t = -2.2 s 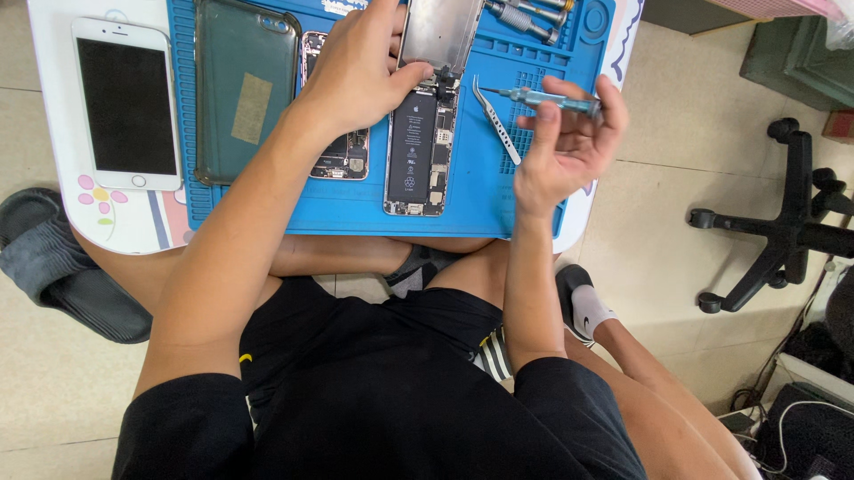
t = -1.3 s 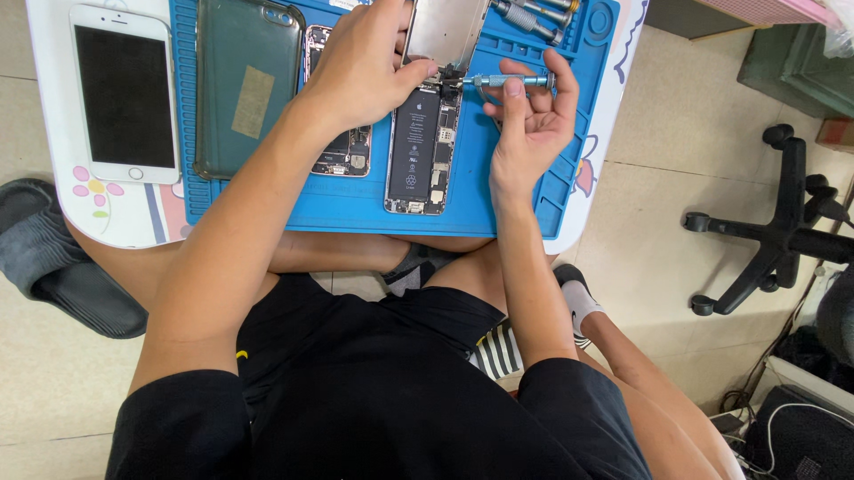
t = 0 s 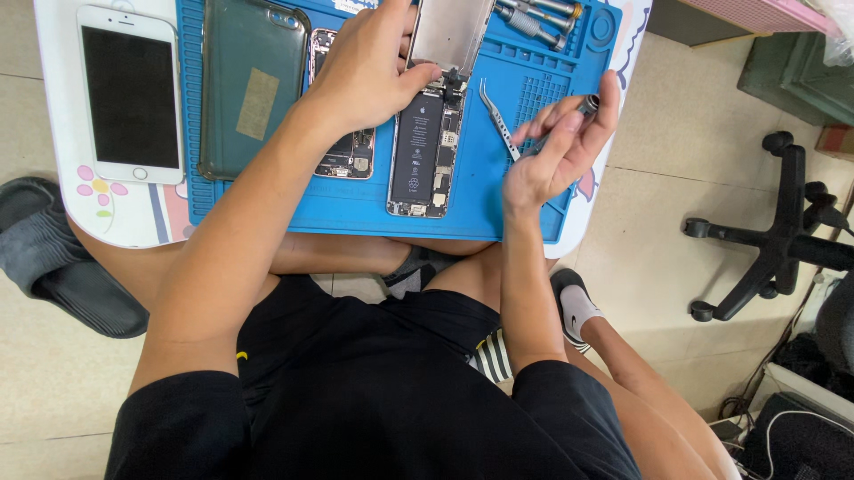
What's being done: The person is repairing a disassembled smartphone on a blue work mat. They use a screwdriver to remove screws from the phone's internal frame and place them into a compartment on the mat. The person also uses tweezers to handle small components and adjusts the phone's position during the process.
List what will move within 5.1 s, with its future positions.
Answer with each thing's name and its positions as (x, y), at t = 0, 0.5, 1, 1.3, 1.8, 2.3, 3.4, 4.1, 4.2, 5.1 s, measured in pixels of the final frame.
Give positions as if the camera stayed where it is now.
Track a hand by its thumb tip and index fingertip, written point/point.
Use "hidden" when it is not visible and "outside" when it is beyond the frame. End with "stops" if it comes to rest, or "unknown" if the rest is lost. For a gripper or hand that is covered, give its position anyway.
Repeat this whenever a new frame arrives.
light blue precision screwdriver: (555, 129) (485, 115) (460, 101) (460, 99) (451, 96) (443, 99) (445, 102) (452, 115) (464, 120) (459, 100)
left hand: (440, 70)/(432, 7) (438, 69)/(434, 7) (438, 68)/(424, 32) (438, 66)/(426, 27) (434, 69)/outside (434, 67)/outside (438, 68)/outside (439, 67)/outside (439, 67)/outside (438, 69)/(431, 3)
right hand: (575, 114)/(612, 80) (463, 93)/(463, 100) (451, 86)/(448, 87) (451, 88)/(447, 87) (454, 100)/(451, 88) (446, 102)/(458, 89) (445, 100)/(456, 90) (452, 101)/(462, 99) (459, 104)/(465, 99) (452, 90)/(449, 90)

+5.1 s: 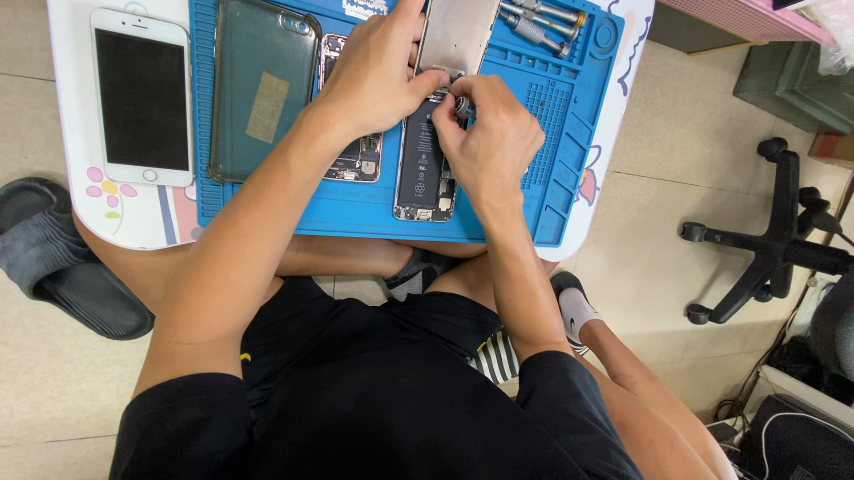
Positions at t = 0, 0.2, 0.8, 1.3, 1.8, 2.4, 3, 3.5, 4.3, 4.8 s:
light blue precision screwdriver: (463, 107) (462, 100) (453, 105) (457, 102) (465, 107) (456, 102) (454, 102) (455, 103) (497, 135) (541, 126)
left hand: (443, 76)/(437, 13) (442, 75)/(429, 28) (442, 73)/(431, 24) (438, 77)/(437, 16) (441, 74)/(440, 15) (440, 76)/(431, 21) (439, 77)/(436, 16) (439, 77)/(436, 17) (444, 79)/(436, 20) (440, 64)/outside
right hand: (457, 98)/(453, 97) (457, 99)/(456, 96) (452, 103)/(459, 98) (452, 103)/(462, 98) (455, 100)/(457, 94) (453, 102)/(459, 98) (452, 108)/(464, 93) (450, 105)/(465, 97) (474, 123)/(477, 127) (521, 98)/(517, 106)

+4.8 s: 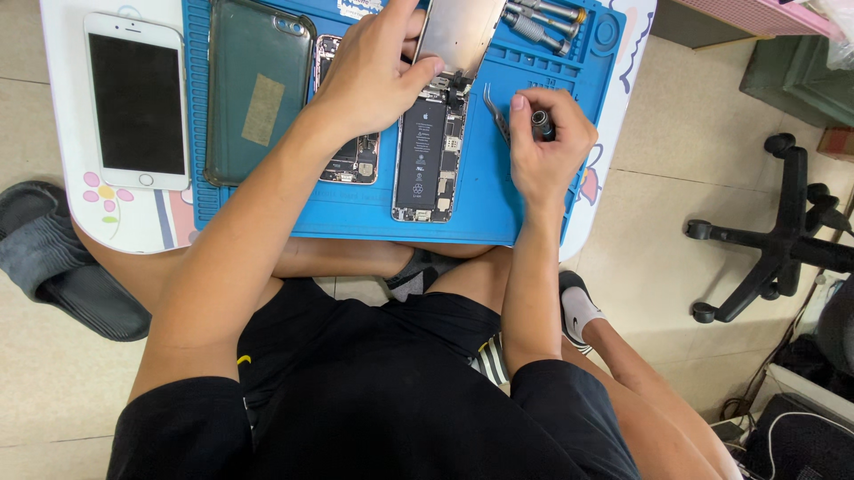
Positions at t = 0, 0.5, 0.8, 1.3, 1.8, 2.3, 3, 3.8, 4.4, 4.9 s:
light blue precision screwdriver: (542, 124) (599, 147) (590, 143) (558, 138) (555, 133) (548, 130) (535, 126) (507, 107) (555, 54) (573, 68)
white phone display panel with metal backing: (459, 29) (457, 29) (455, 27) (465, 27) (486, 26) (495, 27) (489, 36) (481, 34) stops
left hand: (439, 61)/outside (419, 35)/(410, 41) (423, 33)/outside (423, 31)/(405, 42) (432, 37)/(457, 8) (434, 35)/(443, 26) (434, 47)/(442, 30) (432, 44)/(446, 20) (435, 44)/(450, 13) (435, 47)/(445, 10)
right hand: (522, 95)/(517, 104) (608, 145)/(598, 121) (625, 128)/(631, 107) (598, 106)/(585, 79) (594, 101)/(587, 79) (593, 101)/(588, 75) (576, 105)/(558, 91) (542, 114)/(540, 105) (601, 60)/(585, 64) (631, 82)/(612, 69)

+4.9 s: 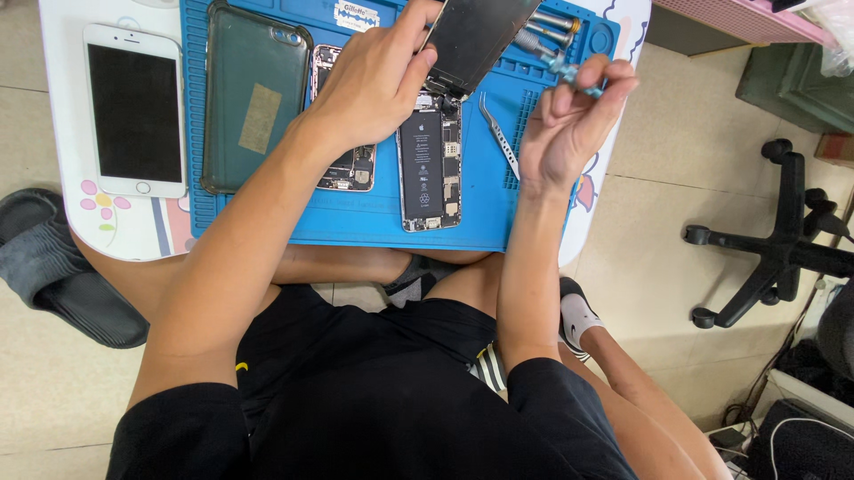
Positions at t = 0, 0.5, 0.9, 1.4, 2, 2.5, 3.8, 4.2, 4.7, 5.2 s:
light blue precision screwdriver: (568, 73) (576, 82) (480, 94) (474, 92) (510, 88) (703, 43) outside outside outside (482, 1)
white phone display panel with metal backing: (475, 37) (473, 40) (470, 38) (471, 38) (473, 39) (498, 65) (460, 153) (459, 155) (438, 165) (430, 164)
left hand: (430, 52)/(441, 16) (425, 52)/(442, 13) (428, 50)/(441, 14) (428, 50)/(444, 10) (428, 51)/(447, 5) (446, 95)/(442, 74) (403, 122)/(424, 119) (407, 123)/(427, 118) (393, 127)/(430, 124) (398, 181)/(441, 141)
right hand: (626, 88)/(607, 74) (594, 80)/(662, 48) (488, 95)/(527, 85) (472, 92)/(505, 80) (519, 81)/(553, 72) (746, 61)/(747, 33) outside outside outside outside

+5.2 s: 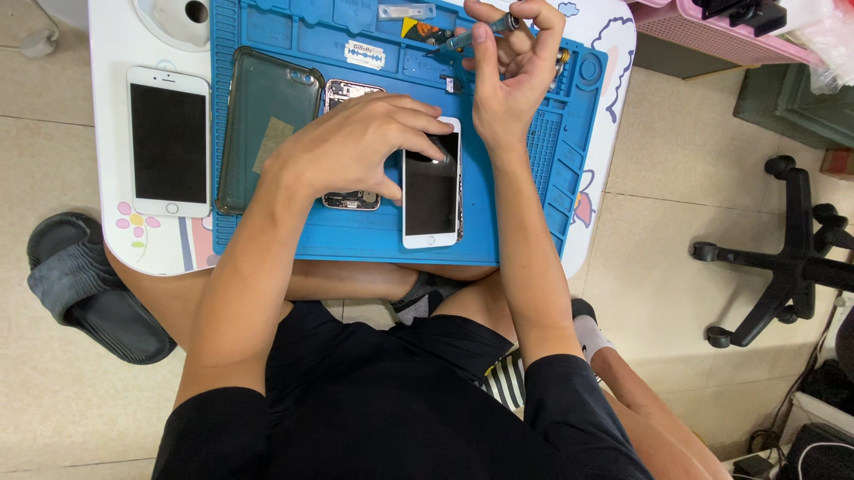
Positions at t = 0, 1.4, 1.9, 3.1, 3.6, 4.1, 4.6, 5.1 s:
light blue precision screwdriver: (472, 37) (519, 23) (524, 21) (503, 34) (516, 31) stops
white phone display panel with metal backing: (431, 183) (432, 182) (432, 182) (432, 182) (432, 182) (430, 186) (447, 188) (461, 187)
left hand: (402, 200)/(441, 162) (419, 56)/(408, 47) (419, 44)/(418, 36) (393, 18)/(395, 16) (388, 235)/(451, 140) (391, 245)/(466, 169) (426, 250)/(475, 165) (449, 215)/(462, 155)
right hand: (482, 32)/(511, 19) (534, 16)/(563, 4) (548, 12)/(575, 3) (513, 25)/(542, 19) (526, 22)/(555, 11) stops

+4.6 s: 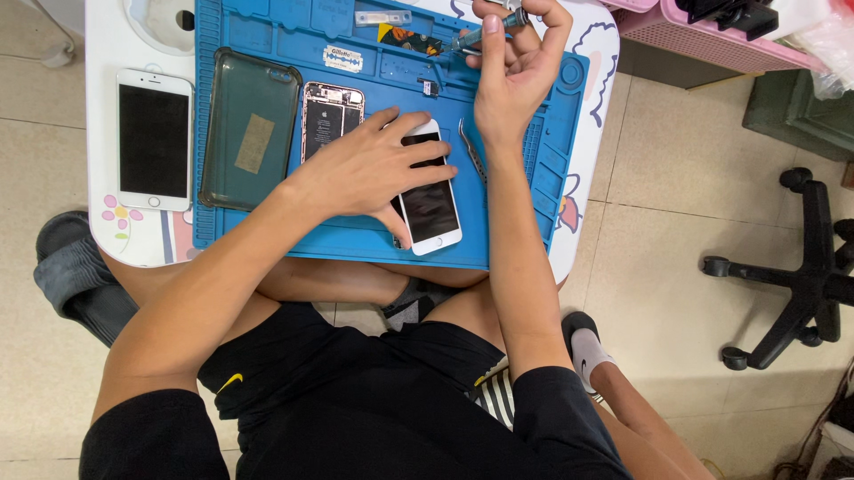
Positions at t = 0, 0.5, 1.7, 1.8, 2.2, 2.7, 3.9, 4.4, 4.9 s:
light blue precision screwdriver: (483, 33) (479, 33) (551, 47) (553, 69) (496, 109) (470, 121) (440, 143) stops
white phone display panel with metal backing: (427, 191) (441, 190) (414, 59) (410, 59) (410, 57) (414, 59) stops
opened phone body with black battery: hidden (411, 204) (412, 182) stops
left hand: (406, 253)/(453, 168) (429, 218)/(440, 158) (395, 74)/(389, 84) (404, 91)/(393, 65) (405, 96)/(386, 66) (409, 92)/(402, 61) (403, 103)/(393, 17) (404, 101)/(396, 21) (406, 100)/(396, 25)
right hand: (493, 25)/(520, 13) (494, 22)/(519, 11) (571, 41)/(606, 13) (575, 63)/(593, 38) (515, 104)/(537, 81) (482, 121)/(505, 98) (445, 150)/(461, 144) stops

